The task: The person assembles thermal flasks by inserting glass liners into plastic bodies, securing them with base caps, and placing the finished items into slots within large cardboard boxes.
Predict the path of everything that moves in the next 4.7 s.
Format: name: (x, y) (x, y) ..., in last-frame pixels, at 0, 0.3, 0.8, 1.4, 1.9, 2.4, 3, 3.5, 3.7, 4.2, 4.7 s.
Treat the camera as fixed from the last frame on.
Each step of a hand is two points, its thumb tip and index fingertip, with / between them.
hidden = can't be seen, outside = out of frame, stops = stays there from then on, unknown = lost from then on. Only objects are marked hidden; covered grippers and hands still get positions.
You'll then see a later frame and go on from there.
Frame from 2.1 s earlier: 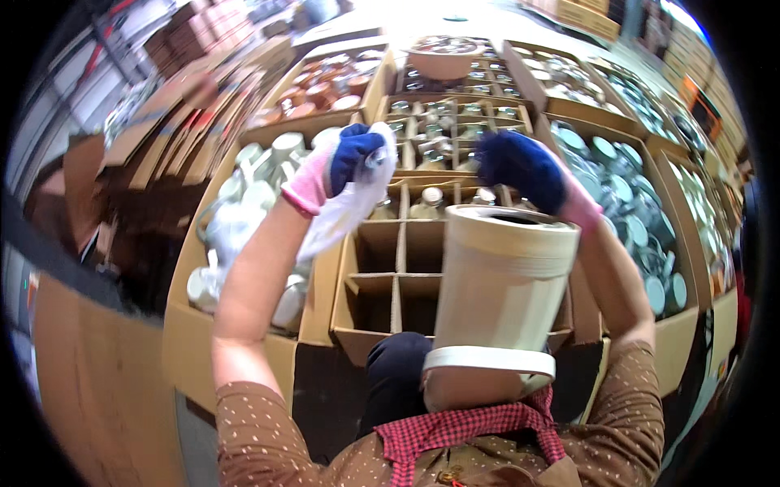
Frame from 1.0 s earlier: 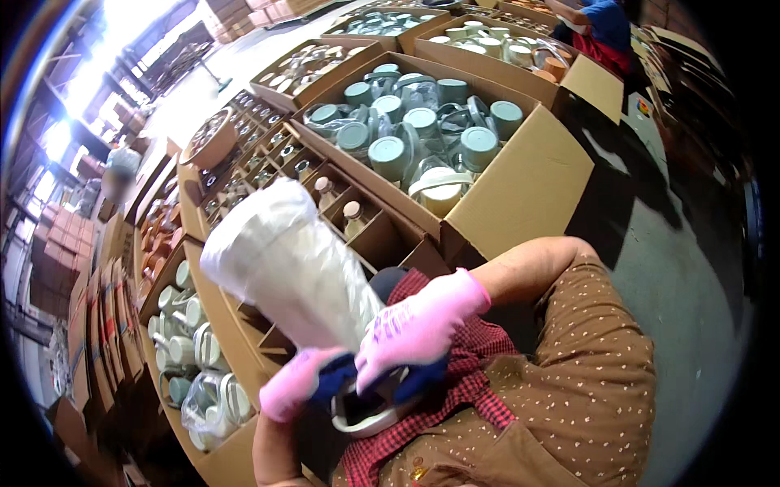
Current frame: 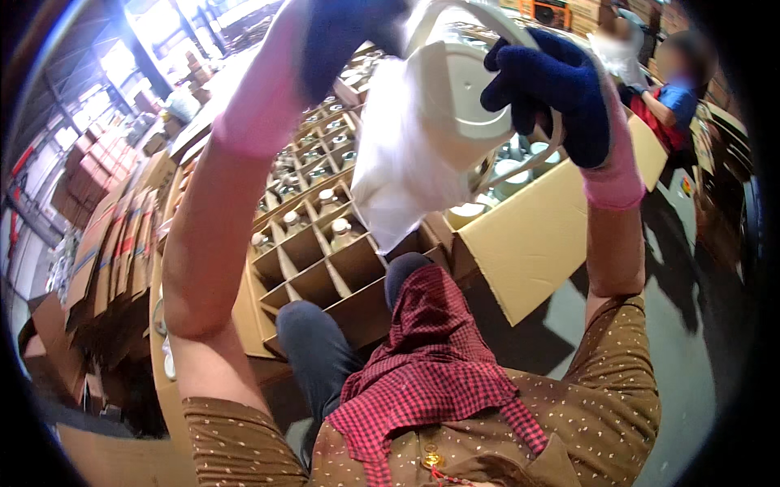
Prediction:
cream thermal flask: (433, 128) (581, 79) (583, 88) (570, 86) (566, 108) (512, 134) (500, 193) (507, 181) stops
translucent plastic bag: (402, 164) (554, 94) (570, 105) (556, 101) (536, 118) (493, 147) (490, 179) (491, 174) (491, 172) stops
blue-green thermal flask body: (509, 180) (509, 180) (509, 180) (497, 178) (428, 144) (374, 162) (398, 173) (371, 181) (352, 236) (293, 278) (270, 225)
blue-green base cap: hidden hidden hidden hidden hidden hidden hidden (483, 99) (369, 115) (274, 231) (310, 190)
left hand: (361, 43)/(387, 29) (441, 64)/(465, 59) (494, 156)/(491, 144) (500, 163)/(499, 157) (339, 161)/(339, 153) (294, 224)/(292, 209) (319, 244)/(318, 227) (271, 302)/(295, 296) (353, 374)/(372, 372) (240, 208)/(266, 200) (244, 201)/(279, 178)
right hand: (529, 60)/(500, 57) (621, 46)/(612, 40) (620, 49)/(611, 36) (596, 44)/(590, 44) (639, 95)/(631, 91) (564, 84)/(555, 91) (502, 173)/(506, 175) (511, 93)/(504, 74) (364, 111)/(361, 115) (273, 224)/(277, 219) (351, 160)/(332, 176)

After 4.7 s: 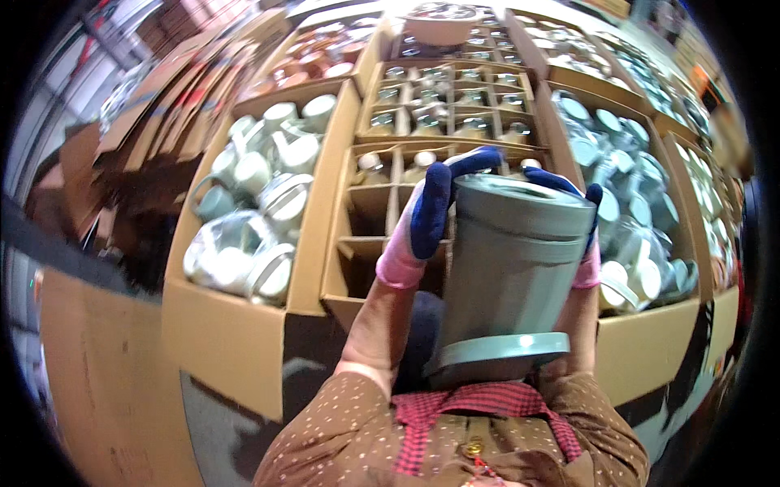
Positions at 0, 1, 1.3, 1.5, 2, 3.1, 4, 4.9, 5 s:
blue-green thermal flask body: (506, 292) (538, 285) (528, 286) (490, 302) (490, 302) (490, 302) (490, 302) (502, 289) (505, 291)
blue-green base cap: (524, 197) (554, 191) (567, 207) (574, 271) (603, 189) (561, 117) (493, 69) (526, 183) (544, 190)
silver glass liner: hidden hidden (466, 213) (473, 136) (542, 98) hidden (504, 213) hidden hidden
left hand: (427, 156)/(496, 151) (485, 223)/(487, 211) (470, 191)/(473, 188) (360, 77)/(371, 86) (484, 49)/(468, 5) (534, 141)/(538, 77) (440, 112)/(408, 55) (498, 187)/(493, 159) (501, 182)/(498, 161)
right hand: (587, 191)/(541, 180) (580, 198)/(579, 195) (584, 224)/(583, 215) (584, 244)/(588, 225) (606, 100)/(579, 101) (616, 109)/(611, 76) (571, 123)/(548, 111) (595, 133)/(531, 140) (595, 135)/(534, 148)

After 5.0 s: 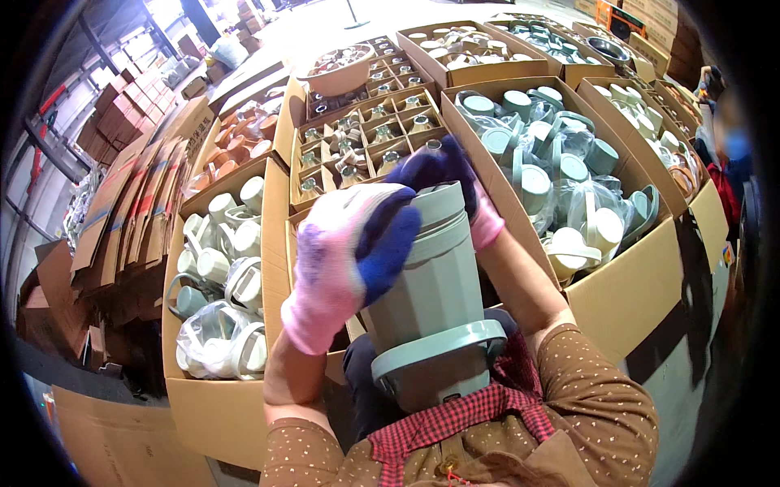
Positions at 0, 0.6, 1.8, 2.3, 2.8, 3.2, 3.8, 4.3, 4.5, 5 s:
blue-green thermal flask body: (427, 304) (421, 335) (425, 317) (421, 322) (430, 323) (477, 359) (469, 406) (465, 327) (451, 332) (395, 369)
blue-green base cap: (429, 205) (451, 235) (417, 229) (412, 228) (431, 226) (485, 316) (492, 367) (477, 235) (449, 214) (357, 269)
left hand: (377, 217)/(373, 199) (383, 209)/(382, 186) (346, 220)/(370, 222) (356, 223)/(370, 207) (381, 220)/(402, 203) (487, 265)/(503, 249) (481, 304)/(510, 284) (419, 301)/(436, 275) (391, 377)/(388, 341) (321, 303)/(334, 279)
right hand: (468, 130)/(415, 169) (473, 126)/(441, 157) (521, 170)/(444, 203) (495, 157)/(458, 178) (458, 196)/(437, 205) (497, 309)/(465, 299) (564, 365)/(487, 378) (494, 225)/(483, 213) (433, 187)/(438, 202) (465, 413)/(453, 388)

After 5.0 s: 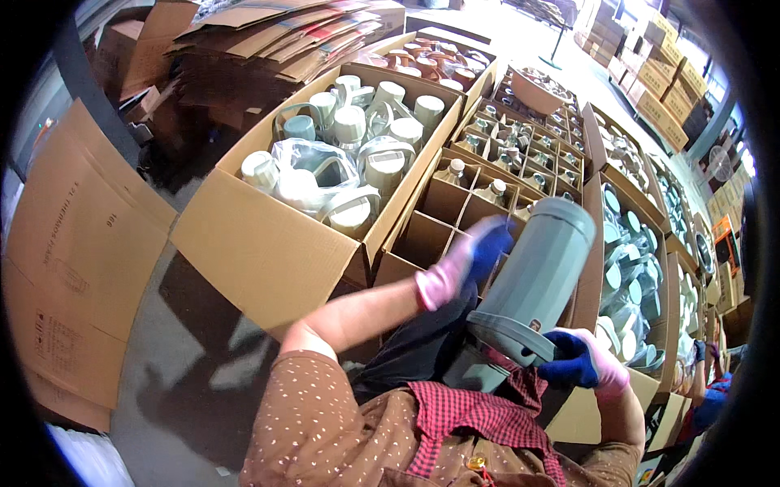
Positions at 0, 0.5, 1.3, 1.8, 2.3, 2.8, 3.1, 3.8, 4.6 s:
blue-green thermal flask body: (524, 298) (524, 199) (343, 145) (337, 148) stops
cream thermal flask body: (384, 167) (384, 167) (384, 167) (384, 167) (380, 169) (407, 134) (482, 158) (536, 294) (557, 274)
cream base cap: hidden hidden hidden hidden hidden hidden (599, 207) (573, 226) (590, 225)
translucent plastic bag: (312, 169) (312, 168) (301, 189) (292, 187) (285, 180) stops
left hand: (487, 219)/(499, 213) (341, 164)/(347, 160) (302, 179)/(290, 171) (312, 161)/(309, 153) (400, 162)/(393, 160) (365, 69)/(360, 59) (204, 92)/(239, 48) (541, 190)/(547, 188) (550, 161)/(573, 167)
right hand: (549, 360)/(544, 340) (669, 191)/(658, 179) (361, 101)/(354, 100) (411, 217)/(406, 192) (469, 245)/(466, 237) (498, 238)/(488, 237) (575, 219)/(559, 198) (597, 211)/(576, 227) (615, 235)/(607, 209)

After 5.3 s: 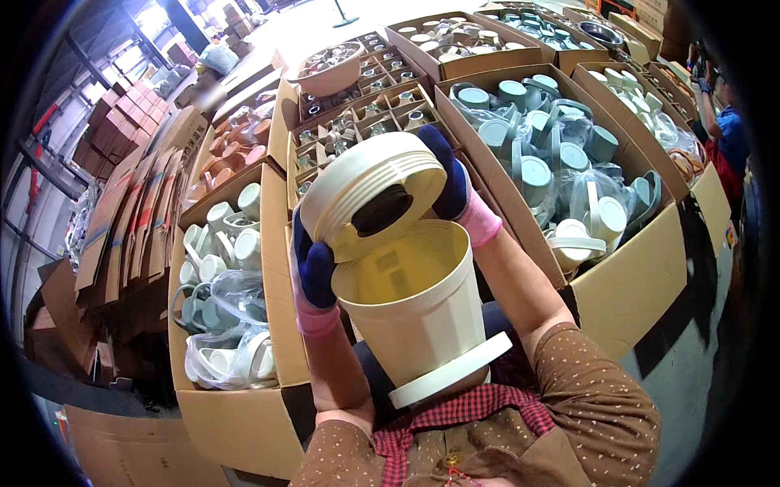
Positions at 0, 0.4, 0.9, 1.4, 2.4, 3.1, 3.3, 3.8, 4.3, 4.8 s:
cream base cap: (372, 195) (351, 187) (360, 200) (359, 200) (389, 215) (315, 233) (325, 234) (338, 220) (339, 210) (344, 163)
silver glass liner: (471, 226) (471, 226) (471, 226) (471, 226) (469, 209) (328, 158) (365, 160) (393, 240) (419, 243) (415, 248)
left hand: (321, 246)/(317, 188) (329, 219)/(312, 195) (344, 226)/(315, 214) (355, 221)/(329, 210) (380, 236)/(369, 225) (296, 178)/(313, 177) (327, 219)/(328, 216) (330, 229)/(314, 193) (303, 223)/(288, 198) (311, 197)/(281, 162)
right hand: (416, 159)/(402, 138) (396, 194)/(390, 150) (385, 226)/(381, 194) (384, 216)/(380, 186) (472, 205)/(469, 197) (397, 102)/(391, 99) (408, 145)/(393, 104) (452, 167)/(414, 165) (387, 233)/(414, 212) (389, 184)/(387, 161)

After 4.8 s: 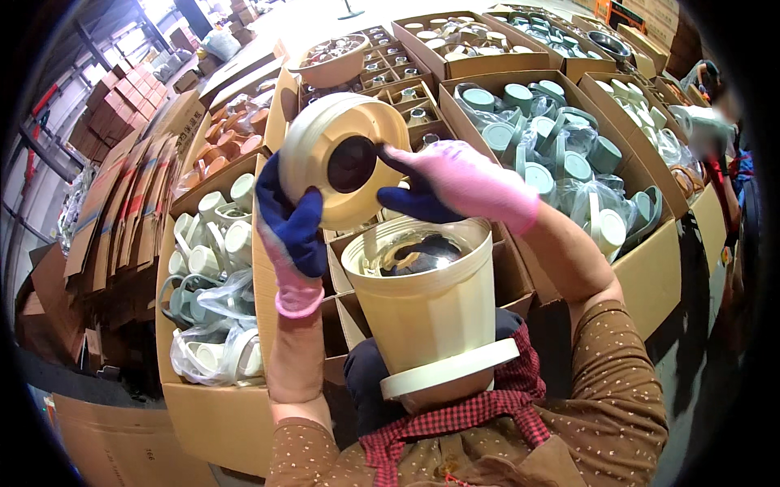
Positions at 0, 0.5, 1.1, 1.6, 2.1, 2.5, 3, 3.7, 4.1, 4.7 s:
cream thermal flask body: (433, 314) (436, 309) (439, 317) (443, 317) (437, 323) (436, 320) (442, 324) (445, 323) (451, 297) (447, 301)
cream base cap: (346, 161) (418, 221) (448, 213) (434, 221) (446, 227) (431, 230) (446, 223) (426, 230) (432, 209) (428, 216)
translucent plastic bag: (232, 296) (232, 296) (232, 296) (232, 296) (232, 296) (232, 296) (232, 296) (232, 296) (225, 299) (234, 280)
left hand: (309, 195)/(278, 155) (346, 226)/(382, 208) (385, 226)/(389, 208) (387, 210)/(379, 205) (384, 236)/(392, 225) (380, 238)/(397, 223) (400, 245)/(406, 232) (343, 240)/(350, 223) (257, 262)/(240, 252) (212, 263)/(211, 252)
right hand: (393, 186)/(392, 161) (450, 212)/(428, 190) (489, 133)/(439, 164) (505, 142)/(470, 188) (478, 129)/(447, 181) (503, 134)/(456, 190) (501, 139)/(456, 178) (472, 155)/(468, 173) (422, 188)/(413, 183) (448, 195)/(420, 201)

